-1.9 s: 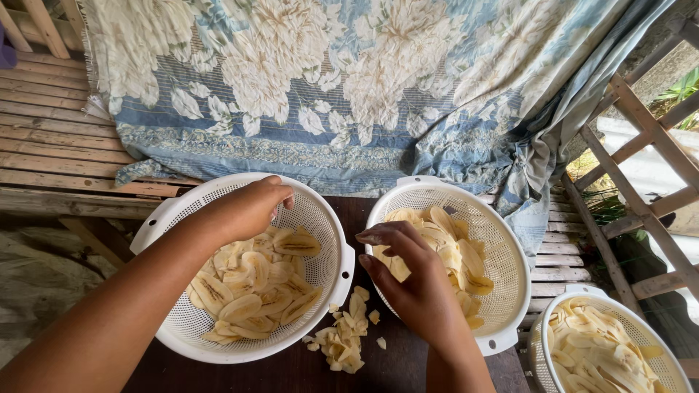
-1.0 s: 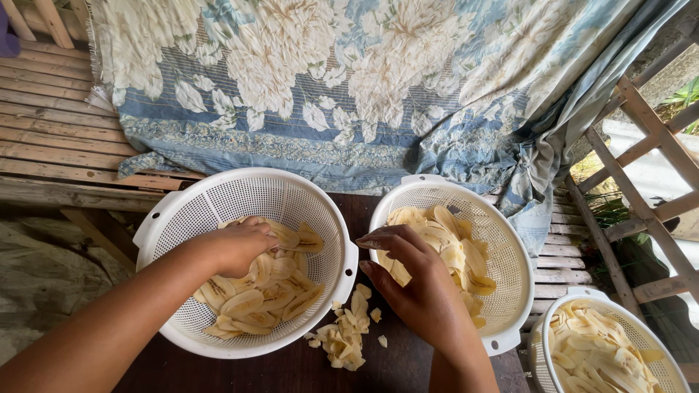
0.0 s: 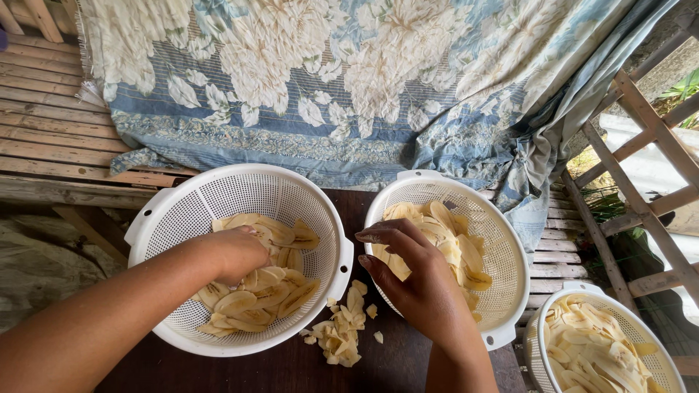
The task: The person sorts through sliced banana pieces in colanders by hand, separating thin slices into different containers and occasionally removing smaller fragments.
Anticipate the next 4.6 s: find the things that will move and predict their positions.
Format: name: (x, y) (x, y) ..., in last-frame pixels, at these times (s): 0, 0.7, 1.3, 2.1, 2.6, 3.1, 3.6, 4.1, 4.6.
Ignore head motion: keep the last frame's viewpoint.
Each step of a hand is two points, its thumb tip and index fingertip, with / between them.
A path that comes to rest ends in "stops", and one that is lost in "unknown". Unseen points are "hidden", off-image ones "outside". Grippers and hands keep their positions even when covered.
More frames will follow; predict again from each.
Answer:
large handful of banana slices: (256, 273) (269, 241) (295, 224) (262, 204) (276, 210) (281, 219) (281, 218) (306, 226) (302, 228)
left hand: (234, 279)/(259, 276) (258, 255)/(248, 235) (295, 218)/(296, 213) (242, 203)/(256, 186) (276, 230)/(286, 213) (284, 240)/(284, 210) (261, 224)/(269, 198) (296, 237)/(302, 209) (295, 238)/(304, 217)
right hand: (364, 263)/(360, 237) (355, 264)/(354, 238) (337, 246)/(340, 231) (497, 215)/(500, 203) (306, 265)/(303, 235) (325, 252)/(317, 224) (434, 229)/(445, 214) (359, 247)/(359, 212) (339, 255)/(341, 240)

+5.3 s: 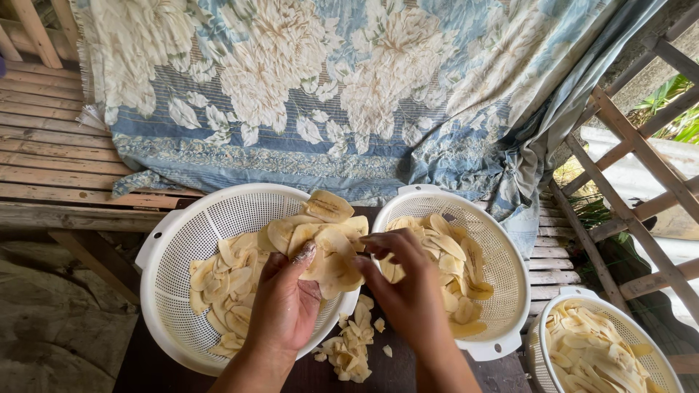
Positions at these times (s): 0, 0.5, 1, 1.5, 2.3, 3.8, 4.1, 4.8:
large handful of banana slices: (323, 242) (317, 239) (314, 232) (339, 249) (321, 246) (330, 246) (330, 242) (324, 239)
left hand: (305, 250)/(309, 230) (302, 246)/(305, 226) (306, 245)/(308, 219) (333, 262)/(342, 253) (310, 248)/(315, 228) (315, 253)/(342, 231) (309, 246)/(334, 217) (310, 263)/(320, 216)
right hand: (359, 264)/(367, 246) (361, 266)/(365, 262) (451, 233)/(448, 225) (396, 247)/(392, 231) (389, 258)/(382, 241) (346, 261)/(355, 252) (364, 262)/(366, 256) (356, 282)/(361, 250)

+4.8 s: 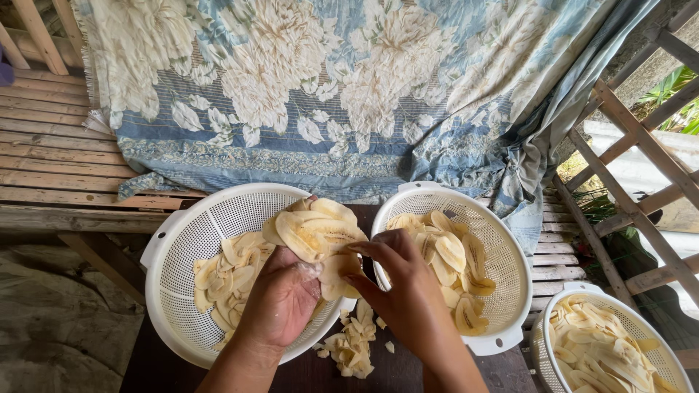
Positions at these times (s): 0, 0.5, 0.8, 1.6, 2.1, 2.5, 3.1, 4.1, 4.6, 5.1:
large handful of banana slices: (321, 238) (319, 237) (312, 235) (300, 233) (296, 231) (285, 232) (275, 227) (287, 231) (304, 236) (309, 236)
left hand: (307, 262)/(317, 216) (316, 263)/(329, 222) (304, 258)/(309, 221) (303, 254)/(292, 200) (294, 253)/(285, 203) (303, 246)/(276, 197) (296, 246)/(264, 193) (309, 254)/(284, 200) (311, 251)/(303, 208) (307, 241)/(323, 216)
right hand: (354, 280)/(358, 248) (348, 282)/(360, 258) (360, 279)/(368, 272) (467, 238)/(471, 215) (379, 268)/(369, 259) (394, 265)/(382, 251) (471, 224)/(466, 212) (409, 250)/(399, 240) (352, 277)/(348, 255) (442, 240)/(437, 225)

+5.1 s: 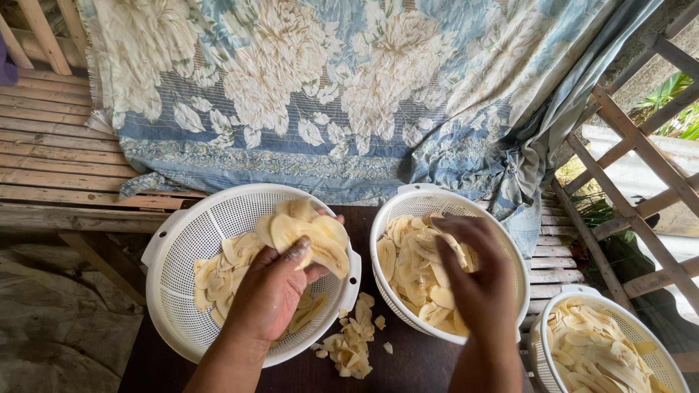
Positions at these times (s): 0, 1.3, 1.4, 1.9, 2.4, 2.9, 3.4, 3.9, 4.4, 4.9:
large handful of banana slices: (306, 236) (314, 244) (320, 246) (330, 247) (313, 240) (303, 231) (330, 242) (311, 231) (347, 259) (341, 266)
left hand: (304, 241)/(320, 216) (285, 234)/(319, 213) (283, 238)/(321, 214) (302, 241)/(338, 222) (295, 238)/(319, 212) (287, 231)/(308, 202) (318, 255)/(340, 219) (296, 238)/(314, 211) (339, 270)/(355, 250) (345, 278)/(354, 267)
right hand: (439, 241)/(433, 225) (454, 231)/(469, 220) (391, 264)/(397, 243) (356, 270)/(349, 263) (435, 234)/(431, 221) (382, 268)/(380, 246) (389, 271)/(391, 250) (394, 281)/(393, 268) (362, 280)/(359, 247) (351, 276)/(341, 241)

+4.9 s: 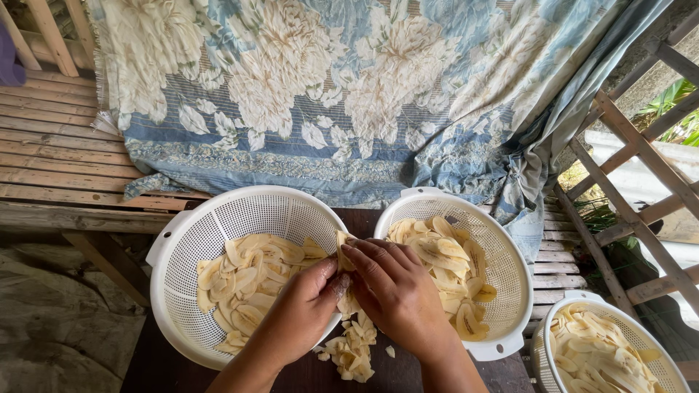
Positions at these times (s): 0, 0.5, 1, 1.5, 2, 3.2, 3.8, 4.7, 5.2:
large handful of banana slices: (345, 267) (304, 244) (325, 240) (379, 277) hidden hidden hidden hidden hidden
long banana slice: hidden hidden hidden hidden (304, 253) (302, 246) (370, 245) (454, 259) (465, 281)
left hand: (349, 280)/(358, 269) (295, 242)/(266, 192) (322, 261)/(319, 216) (380, 284)/(376, 268) (271, 249)/(296, 234) (295, 243)/(295, 237) (357, 239)/(360, 230) (381, 228)/(371, 220) (234, 250)/(243, 239)
right hand: (355, 278)/(347, 243) (410, 230)/(405, 217) (489, 227)/(491, 212) (396, 279)/(393, 252) (493, 241)/(498, 224) (385, 258)/(381, 240) (416, 252)/(409, 234) (479, 261)/(481, 240) (530, 241)/(538, 221)

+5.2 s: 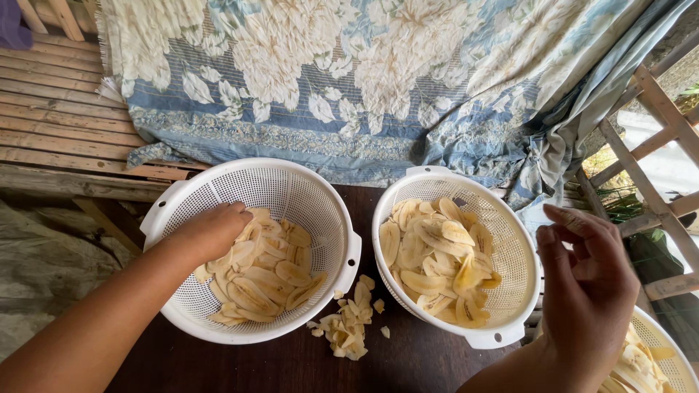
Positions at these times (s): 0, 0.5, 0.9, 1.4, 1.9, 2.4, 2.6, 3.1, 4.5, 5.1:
small clump of banana slices: hidden hidden (253, 223) (243, 220) (351, 234) (360, 249) (353, 239) (358, 231) (355, 227) (367, 236)
left hand: (235, 229)/(245, 219) (242, 225)/(244, 225) (224, 242)/(253, 222) (234, 217)/(246, 209) (334, 226)/(349, 222) (347, 243)/(367, 232) (333, 235)/(351, 220) (338, 237)/(354, 213) (339, 236)/(350, 215) (349, 239)/(361, 222)
right hand: (543, 234)/(554, 213) (515, 240)/(522, 215) (508, 241)/(514, 219) (463, 248)/(459, 229) (382, 243)/(387, 204) (417, 238)/(413, 224) (453, 230)/(453, 216) (371, 271)/(369, 245) (366, 265)/(359, 237) (467, 230)/(473, 212)

